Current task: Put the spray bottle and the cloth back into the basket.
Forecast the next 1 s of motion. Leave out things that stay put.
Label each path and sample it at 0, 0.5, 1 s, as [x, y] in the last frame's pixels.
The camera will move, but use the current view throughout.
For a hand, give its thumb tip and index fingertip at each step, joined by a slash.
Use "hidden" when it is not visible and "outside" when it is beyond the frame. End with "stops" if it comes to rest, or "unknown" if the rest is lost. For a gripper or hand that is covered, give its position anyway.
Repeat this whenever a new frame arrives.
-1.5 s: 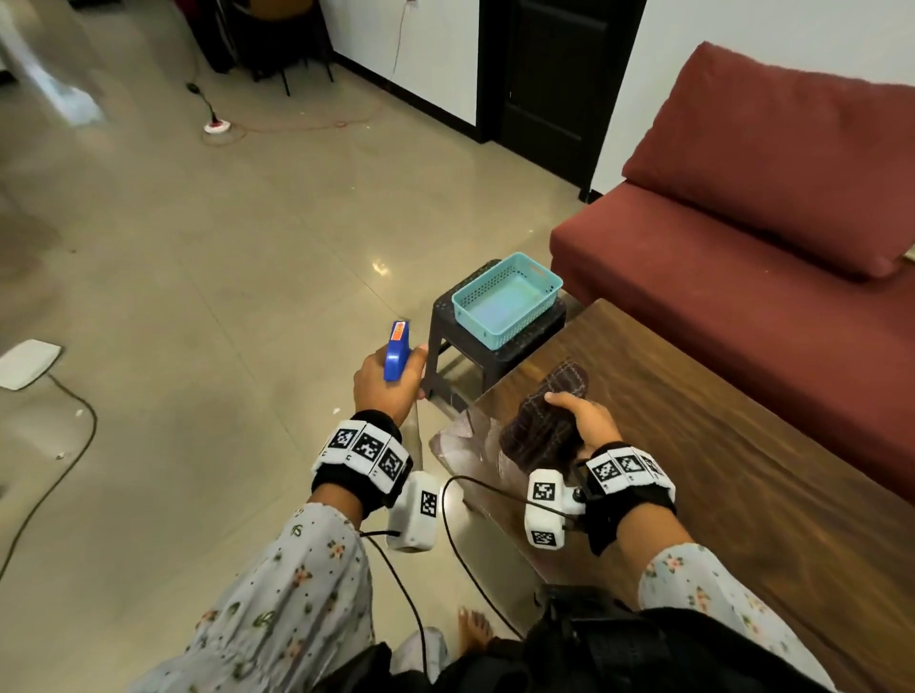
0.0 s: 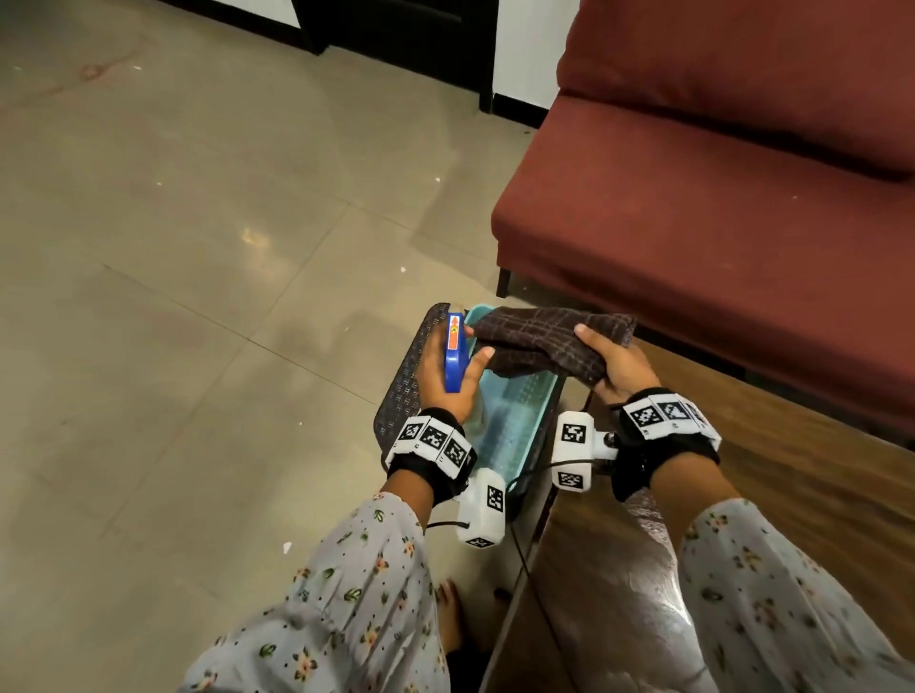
dark brown plaid cloth: [550, 340] [558, 377] [536, 382]
left hand: [490, 350]/[465, 331] [497, 356]/[487, 338] [498, 380]/[478, 363]
right hand: [570, 332]/[573, 329] [567, 377]/[571, 366] [531, 386]/[558, 384]

